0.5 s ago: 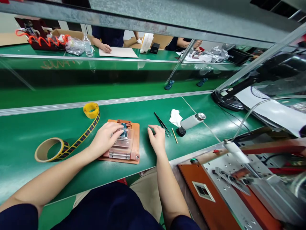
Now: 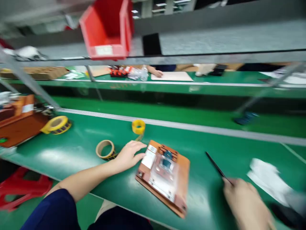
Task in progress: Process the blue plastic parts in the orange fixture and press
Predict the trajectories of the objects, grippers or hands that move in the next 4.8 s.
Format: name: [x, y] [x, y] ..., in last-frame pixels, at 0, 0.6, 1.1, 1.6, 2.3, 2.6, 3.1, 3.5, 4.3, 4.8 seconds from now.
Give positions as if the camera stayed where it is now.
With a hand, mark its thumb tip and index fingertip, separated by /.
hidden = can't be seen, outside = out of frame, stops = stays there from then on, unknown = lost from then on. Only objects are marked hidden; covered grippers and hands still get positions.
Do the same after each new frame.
black tweezers: [228, 181] [211, 180] [226, 183] [188, 142] [182, 138] [205, 160] [207, 163] [205, 162] [205, 159] [218, 167]
yellow label roll with trailing strip: [120, 144] [125, 148] [126, 149] [121, 160] [120, 158] [121, 158] [119, 154] stops
small dark logo sticker: hidden hidden hidden [139, 131] [152, 141] [168, 162] stops
left hand: [146, 155]/[149, 147] [135, 128]/[138, 126] [149, 127]/[146, 125] [140, 133]/[137, 130] [144, 132]/[138, 135] [147, 134]/[140, 129] [158, 192]/[166, 180] [157, 192]/[167, 183] [162, 191]/[171, 176] [164, 194]/[174, 170]

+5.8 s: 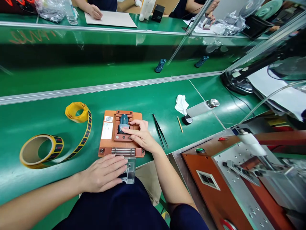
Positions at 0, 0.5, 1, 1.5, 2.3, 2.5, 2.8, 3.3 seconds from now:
blue plastic housing: [123, 124] [123, 124] [126, 126] [131, 129] [126, 137] [129, 139] [170, 151] [278, 218]
small dark logo sticker: [123, 128] [122, 129] [126, 131] [132, 138] [159, 155] [166, 159] [177, 166] hidden
left hand: [117, 177]/[127, 168] [116, 177]/[127, 170] [124, 115]/[126, 109] [129, 122]/[131, 112] [127, 122]/[126, 128] [133, 123]/[133, 128] [175, 161]/[169, 145] outside/[295, 224]
right hand: [129, 134]/[122, 129] [125, 129]/[125, 121] [125, 138]/[131, 123] [136, 129]/[141, 133] [124, 143]/[125, 136] [123, 154]/[129, 133] [163, 164]/[181, 148] [247, 224]/outside

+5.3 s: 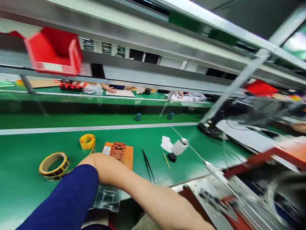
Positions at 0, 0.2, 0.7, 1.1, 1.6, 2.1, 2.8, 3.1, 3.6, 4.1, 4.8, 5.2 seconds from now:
blue plastic housing: hidden [135, 160] [53, 113] [60, 117] stops
blue plastic housing: [138, 117] [138, 117] [138, 117] [138, 117] [136, 121] [133, 127] [118, 150] stops
black tweezers: [149, 166] [149, 166] [149, 162] [148, 159] [149, 160] [150, 158] [147, 159] [147, 159] [149, 161] [152, 156] [110, 132] [114, 134]
yellow label roll with trailing strip: [69, 161] [69, 161] [69, 161] [69, 161] [69, 161] [69, 161] [69, 161] [69, 161] [69, 161] [77, 162] [70, 168] [72, 167]
clear hinged fixture lid: [107, 197] [107, 197] [107, 197] [107, 197] [107, 197] [107, 197] [107, 197] [110, 195] [115, 162] [116, 165] stops
left hand: outside [134, 168]/[137, 156] [63, 116]/[59, 115] unknown

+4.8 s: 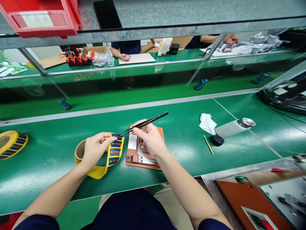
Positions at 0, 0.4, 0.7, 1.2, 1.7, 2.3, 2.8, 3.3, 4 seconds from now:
black tweezers: [144, 123] [149, 125] [173, 123] [169, 123] [170, 123] [169, 123] [168, 123] [186, 125] [185, 147]
yellow label roll with trailing strip: [102, 160] [103, 158] [103, 152] [101, 149] stops
clear hinged fixture lid: [146, 153] [146, 153] [146, 153] [146, 153] [146, 153] [146, 153] [146, 153] [148, 149] [148, 182]
small dark logo sticker: [117, 136] [121, 137] [147, 135] [149, 138] stops
left hand: [115, 137]/[112, 136] [117, 133]/[116, 133] [125, 129]/[116, 128] [137, 151]/[137, 143] [143, 168]/[151, 158] [143, 167]/[150, 159] [149, 165]/[152, 147] [151, 163]/[151, 138] [144, 195]/[153, 192]
right hand: [133, 129]/[135, 126] [136, 131]/[138, 130] [157, 129]/[158, 129] [158, 129]/[159, 129] [158, 129]/[159, 129] [157, 129]/[159, 129] [157, 130]/[158, 130] [173, 127]/[173, 126] [169, 147]/[165, 138]

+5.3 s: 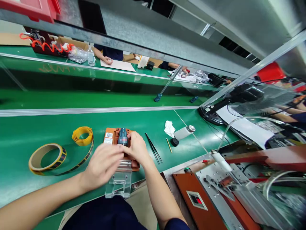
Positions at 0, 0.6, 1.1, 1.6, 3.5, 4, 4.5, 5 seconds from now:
blue plastic housing: [123, 137] [135, 141] [128, 140] [122, 141] [159, 156] [211, 207] [184, 209] [186, 213]
small dark logo sticker: [123, 141] [126, 142] [129, 144] hidden hidden hidden hidden hidden
left hand: [117, 161]/[124, 153] [134, 133]/[135, 127] [131, 128]/[130, 130] [127, 129]/[124, 134] [157, 158]/[151, 145] [202, 216]/[194, 199] [172, 211]/[181, 205] [168, 210]/[187, 209]
right hand: [119, 146]/[126, 139] [134, 142]/[133, 143] [135, 136]/[125, 143] unknown

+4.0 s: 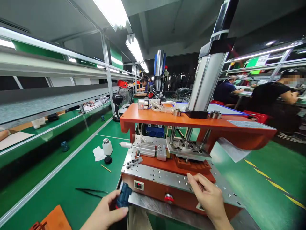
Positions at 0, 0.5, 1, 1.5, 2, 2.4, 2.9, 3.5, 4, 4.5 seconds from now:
blue plastic housing: [124, 195] [135, 214] [133, 218] [129, 213] [128, 213] [128, 213] [126, 213] [125, 210] stops
left hand: [127, 210]/[128, 198] outside/[139, 210] outside/[136, 210] outside/[134, 204] [124, 229]/[132, 205] outside/[132, 208] [124, 225]/[131, 205] [123, 217]/[127, 200] stops
right hand: [187, 176]/[192, 187] [188, 172]/[192, 184] [189, 172]/[192, 184] [188, 175]/[193, 187] [188, 177]/[193, 189] [187, 178]/[192, 186] [188, 178]/[190, 188] [192, 177]/[195, 191] stops

